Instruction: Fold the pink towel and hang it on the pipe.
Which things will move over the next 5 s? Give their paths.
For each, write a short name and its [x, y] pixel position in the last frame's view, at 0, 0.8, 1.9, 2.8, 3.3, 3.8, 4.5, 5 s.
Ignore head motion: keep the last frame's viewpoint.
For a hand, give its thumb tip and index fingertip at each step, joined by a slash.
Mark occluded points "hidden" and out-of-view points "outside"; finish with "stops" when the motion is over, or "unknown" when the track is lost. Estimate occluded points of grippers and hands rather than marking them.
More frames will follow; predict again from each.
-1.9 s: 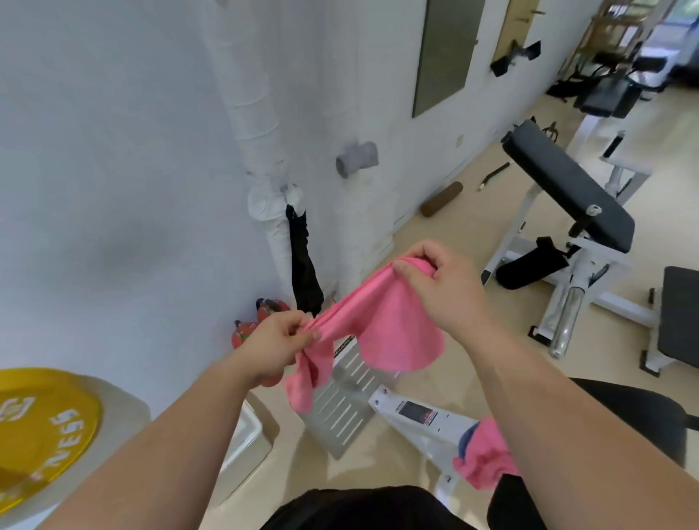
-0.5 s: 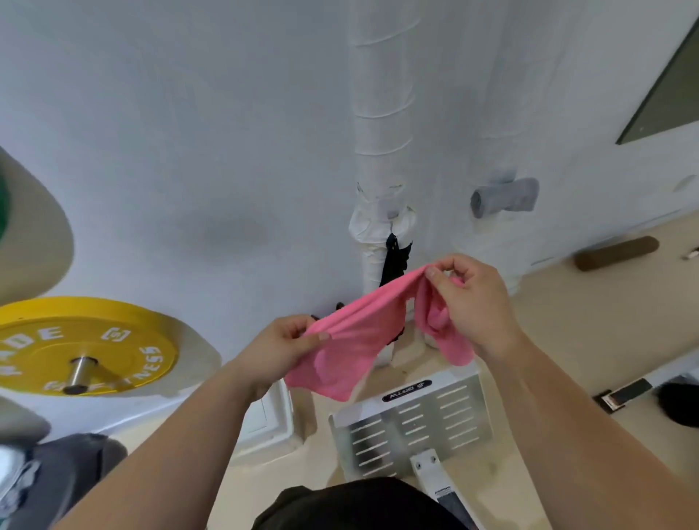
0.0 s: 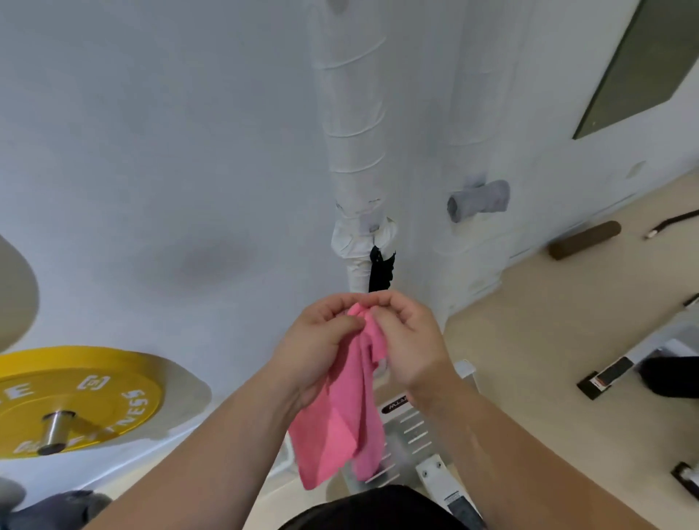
pink towel: [343, 396] [348, 377] [365, 388] [358, 370] [329, 327] [341, 282] [368, 263] [364, 305]
left hand: [363, 324]/[376, 307] [348, 324]/[353, 319] [356, 302]/[377, 307] [340, 299]/[356, 300] [278, 249]/[284, 255] [235, 232]/[237, 237] [259, 226]/[277, 212] [315, 258]/[339, 244]
right hand: [377, 314]/[356, 309] [366, 318]/[361, 314] [360, 304]/[373, 309] [349, 298]/[366, 304] [366, 329]/[395, 324] [424, 234]/[440, 244] [466, 202]/[468, 190] [428, 257]/[397, 232]

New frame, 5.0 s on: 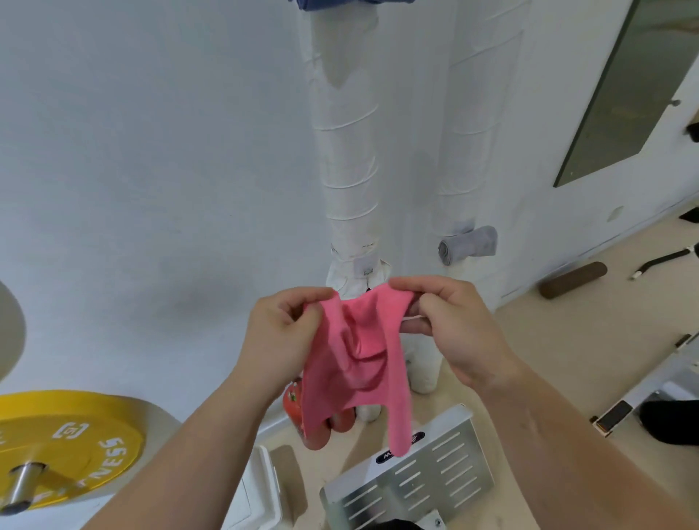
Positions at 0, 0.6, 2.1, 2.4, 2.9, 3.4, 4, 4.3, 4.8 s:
pink towel: [358, 355] [372, 380] [365, 290] [389, 313] [358, 312] [335, 347] [369, 358] [381, 368] [384, 359]
left hand: [311, 307]/[334, 293] [351, 323]/[360, 315] [302, 235]/[326, 206] [376, 261]/[384, 191] [327, 230]/[356, 214] [252, 298]/[281, 290] [326, 345]/[337, 305] [357, 355]/[377, 313] [368, 355]/[381, 310]
right hand: [421, 307]/[390, 283] [352, 332]/[358, 326] [403, 243]/[414, 217] [387, 247]/[391, 202] [387, 343]/[381, 271] [397, 373]/[386, 356] [400, 344]/[392, 323] [373, 334]/[374, 316] [401, 349]/[396, 304]

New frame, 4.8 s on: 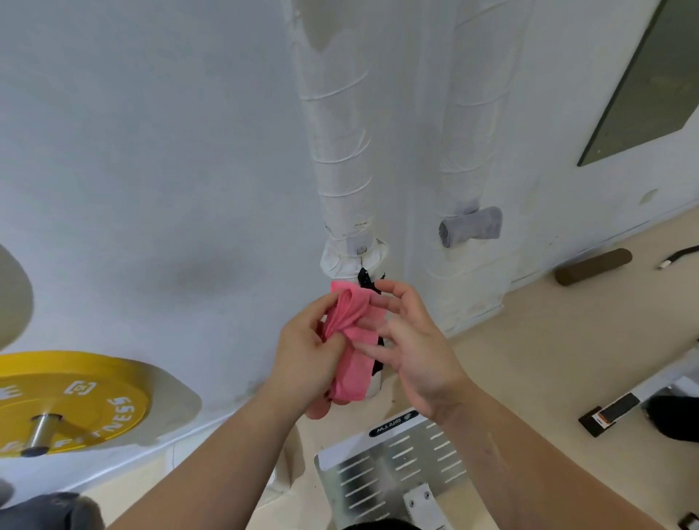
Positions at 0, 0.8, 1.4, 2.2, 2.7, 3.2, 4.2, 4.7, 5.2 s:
pink towel: [353, 341] [305, 343] [316, 285] [597, 25] outside outside outside outside outside
left hand: [339, 336]/[354, 291] [272, 343]/[244, 292] [297, 310]/[290, 255] [565, 17]/[569, 3] outside outside outside outside outside
right hand: [368, 332]/[368, 287] [345, 319]/[323, 330] [340, 322]/[332, 251] [626, 8]/outside outside outside outside outside outside

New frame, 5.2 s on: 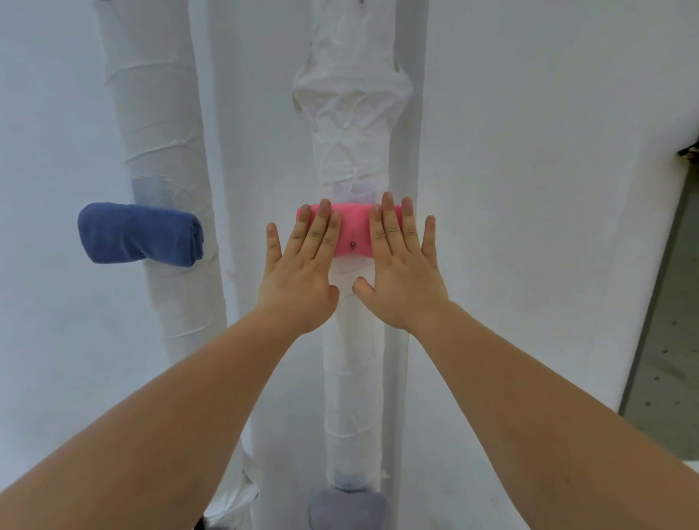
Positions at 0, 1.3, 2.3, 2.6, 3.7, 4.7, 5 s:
left hand: [330, 278]/[328, 210] outside/[109, 495] unknown
right hand: [357, 275]/[380, 206] outside unknown

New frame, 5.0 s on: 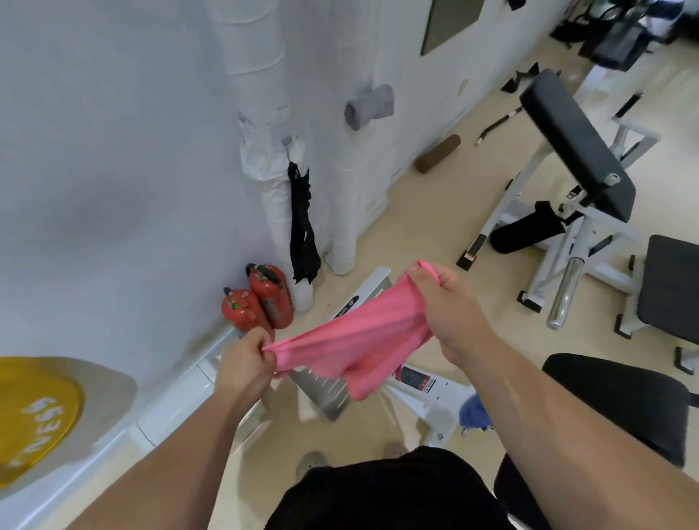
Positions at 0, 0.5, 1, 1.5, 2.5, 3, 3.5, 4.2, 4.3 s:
pink towel: [363, 340] [359, 305] [380, 297] [347, 246] [227, 259] [225, 295] [228, 278] [207, 263] [202, 252]
left hand: [264, 356]/[266, 356] [234, 350]/[241, 351] [367, 265]/[370, 266] [317, 251]/[323, 259] [219, 228]/[237, 226] [219, 244]/[240, 242] [224, 242]/[240, 267] [129, 214]/[149, 220] [117, 206]/[136, 221]
right hand: [409, 262]/[407, 291] [436, 219]/[427, 229] [369, 269]/[367, 274] [362, 225]/[356, 234] [233, 248]/[243, 248] [223, 262]/[226, 258] [230, 262]/[249, 248] [263, 267]/[290, 258] [274, 263]/[295, 254]

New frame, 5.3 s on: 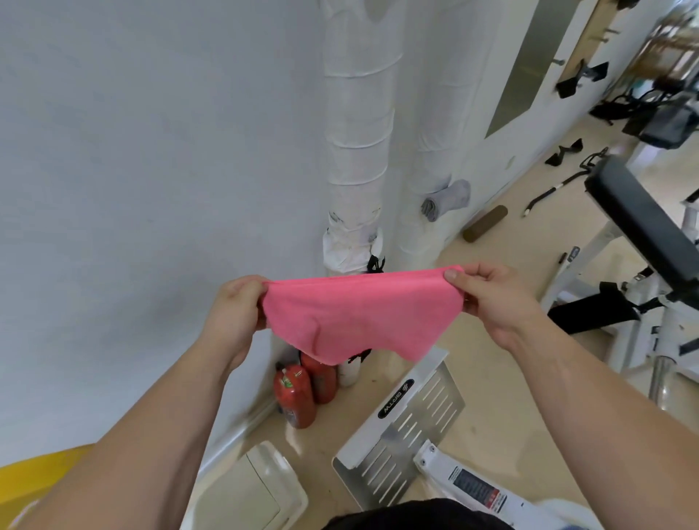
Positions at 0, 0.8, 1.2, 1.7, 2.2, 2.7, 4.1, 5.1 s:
pink towel: [360, 313] [357, 374] [347, 389] [349, 407] [343, 364] [391, 352] [484, 310] [501, 337]
left hand: [262, 292]/[283, 296] [336, 326]/[353, 329] [335, 329]/[355, 331] [364, 342]/[370, 351] [320, 311]/[337, 319] [343, 305]/[362, 276] [417, 264]/[430, 234] [463, 331]/[462, 297]
right hand: [444, 276]/[445, 276] [370, 341]/[346, 326] [349, 348]/[350, 340] [358, 348]/[378, 342] [379, 356]/[387, 348] [418, 308]/[442, 309] [521, 330]/[520, 327] [530, 323]/[520, 315]

